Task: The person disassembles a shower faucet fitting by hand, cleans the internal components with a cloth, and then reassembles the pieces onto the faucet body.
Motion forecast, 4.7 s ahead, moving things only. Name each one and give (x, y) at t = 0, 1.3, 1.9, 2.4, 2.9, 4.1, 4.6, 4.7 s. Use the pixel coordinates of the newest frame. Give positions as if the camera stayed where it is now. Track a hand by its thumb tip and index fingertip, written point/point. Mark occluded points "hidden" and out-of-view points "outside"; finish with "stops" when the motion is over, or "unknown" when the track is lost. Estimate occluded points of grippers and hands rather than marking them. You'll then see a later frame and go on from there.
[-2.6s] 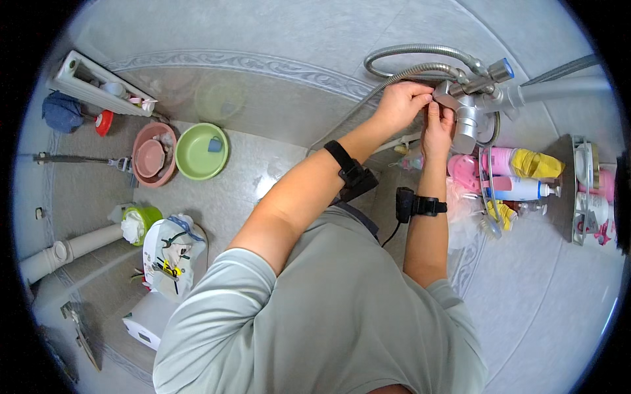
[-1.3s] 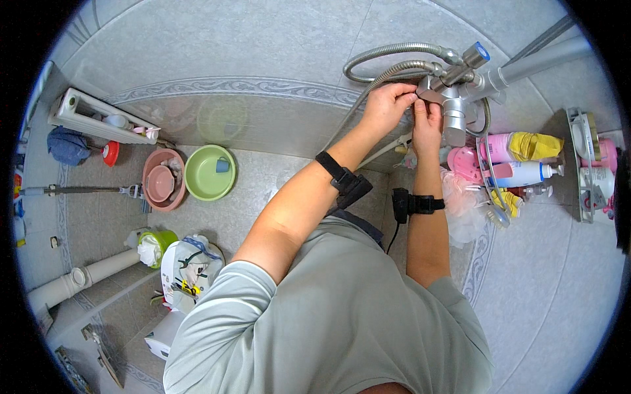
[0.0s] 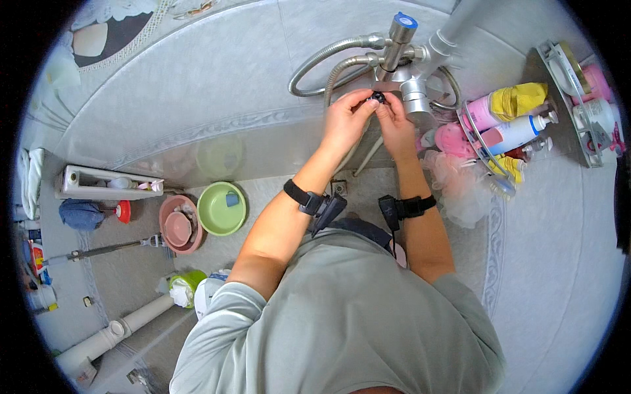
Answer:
small black sealing ring: hidden (364, 94) (367, 97) (366, 96) (365, 95) (358, 105) stops
left hand: (374, 102)/(370, 94) (363, 95)/(363, 96) (367, 99)/(367, 98) (366, 99)/(366, 100) (364, 99)/(366, 99) (358, 110)/(356, 106) (356, 110)/(351, 110) (354, 109)/(349, 107)

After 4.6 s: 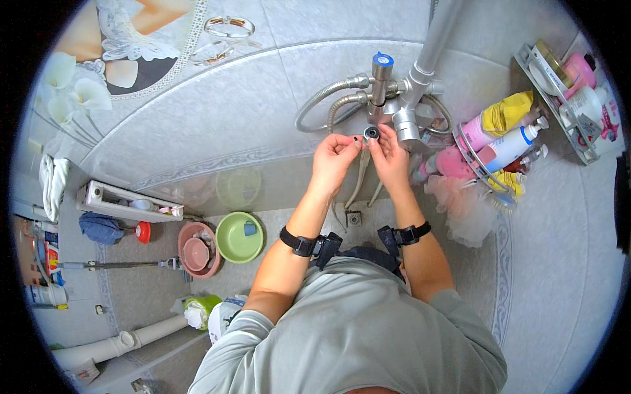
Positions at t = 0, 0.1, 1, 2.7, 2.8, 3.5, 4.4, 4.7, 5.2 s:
flexible hose with chrome end fitting: (370, 137) (370, 136) (369, 138) (368, 140) (368, 140) (368, 142) (363, 152) stops
left hand: (357, 142)/(353, 142) (355, 141)/(351, 139) (348, 139)/(352, 144) (365, 139)/(362, 135) (365, 139)/(362, 134) (364, 139)/(364, 135) (363, 139)/(361, 133) stops

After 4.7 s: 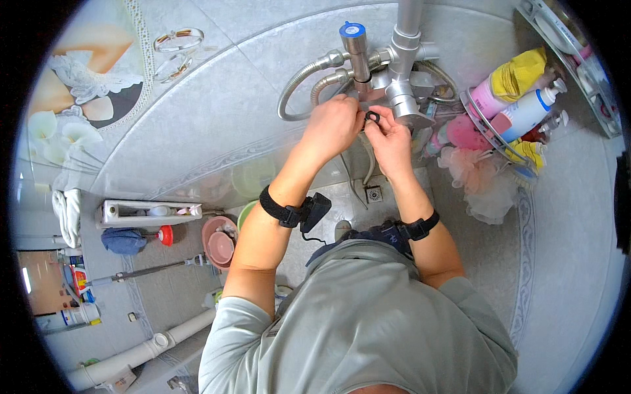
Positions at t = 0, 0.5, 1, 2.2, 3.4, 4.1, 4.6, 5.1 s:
flexible hose with chrome end fitting: (363, 134) (366, 131) (365, 132) (367, 134) (367, 125) (365, 125) (369, 145) (362, 125)
left hand: (362, 114)/(352, 113) (361, 116)/(355, 115) (360, 118)/(358, 114) (356, 129)/(364, 124) (356, 130)/(361, 119) (360, 119)/(356, 118) (357, 128)/(355, 121) (355, 122)/(348, 118)

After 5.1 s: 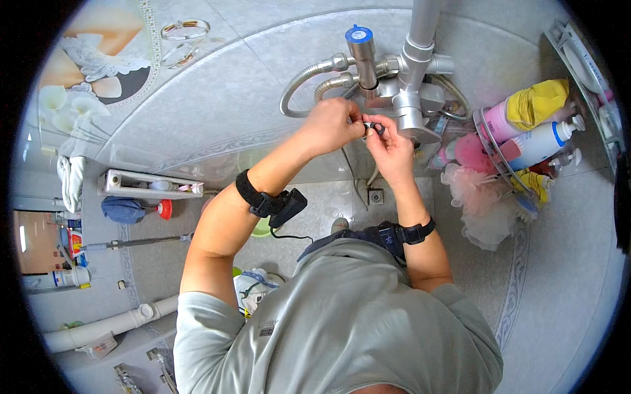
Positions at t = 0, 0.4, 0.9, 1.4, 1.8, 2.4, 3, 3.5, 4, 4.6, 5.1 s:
flexible hose with chrome end fitting: (367, 130) (366, 130) (364, 128) (363, 149) (370, 146) (375, 138) (375, 144) (374, 143) (375, 143) (380, 143) (380, 139)
black rubber washer: (379, 129) (380, 128) (378, 130) (381, 138) (384, 144) (388, 155) (392, 153) (393, 154) (396, 150) hidden hidden
small black sealing ring: hidden (363, 129) (361, 127) (363, 138) (368, 140) (374, 134) (373, 138) (372, 141) (374, 140) (381, 138) (382, 137)
left hand: (359, 127)/(354, 121) (355, 130)/(351, 129) (355, 129)/(353, 124) (358, 134)/(357, 129) (362, 138)/(360, 136) (370, 138)/(367, 134) (370, 142)/(368, 135) (365, 143)/(363, 137) (366, 137)/(362, 134) (375, 137)/(380, 133) (378, 147)/(380, 130)
right hand: (367, 132)/(368, 118) (369, 131)/(369, 118) (369, 129)/(372, 119) (371, 139)/(371, 133) (382, 137)/(383, 127) (377, 142)/(383, 131) (381, 144)/(386, 143) (379, 146)/(382, 145) (382, 141)/(379, 142) (391, 139)/(388, 140) (399, 137)/(394, 136)

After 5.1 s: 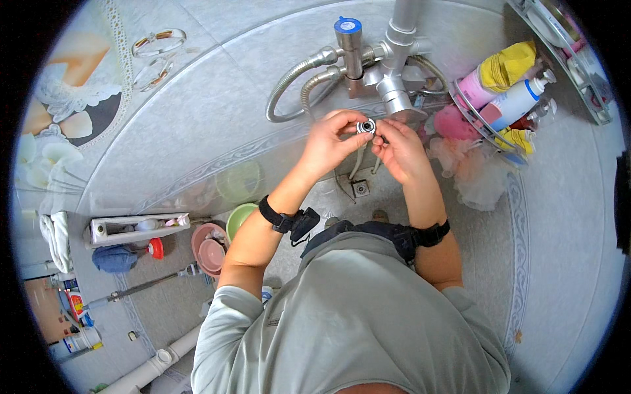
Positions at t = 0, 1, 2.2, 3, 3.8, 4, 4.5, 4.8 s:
left hand: (366, 136)/(365, 119) (356, 123)/(356, 117) (356, 133)/(356, 124) (355, 128)/(356, 121) (359, 129)/(354, 125) (360, 130)/(353, 124) (362, 132)/(355, 131) (358, 136)/(351, 131)
right hand: (384, 123)/(377, 122) (368, 125)/(363, 119) (366, 133)/(363, 120) (364, 128)/(363, 120) (370, 129)/(375, 128) (370, 131)/(374, 130) stops

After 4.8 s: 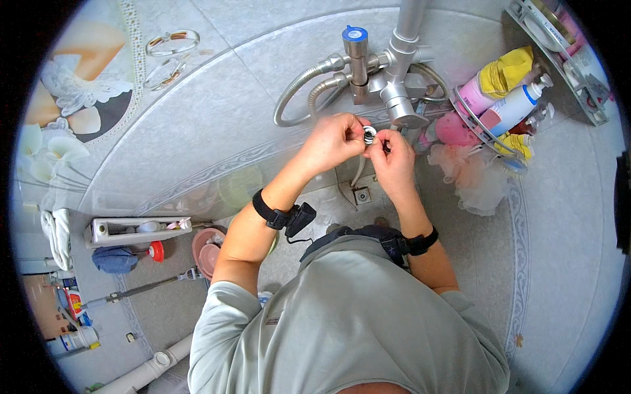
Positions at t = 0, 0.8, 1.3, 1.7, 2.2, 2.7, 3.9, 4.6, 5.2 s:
left hand: (362, 141)/(355, 137) (364, 137)/(359, 134) (367, 137)/(367, 131) (369, 137)/(366, 129) (370, 136)/(363, 131) (372, 134)/(366, 129) (366, 132)/(371, 127) (371, 137)/(365, 127) (366, 140)/(360, 131)
right hand: (373, 140)/(376, 138) (376, 136)/(376, 136) (376, 138)/(380, 134) (375, 136)/(380, 133) (381, 136)/(386, 136) (381, 134)/(381, 135) (381, 123)/(377, 128) (382, 127)/(378, 128) (369, 131)/(371, 129)

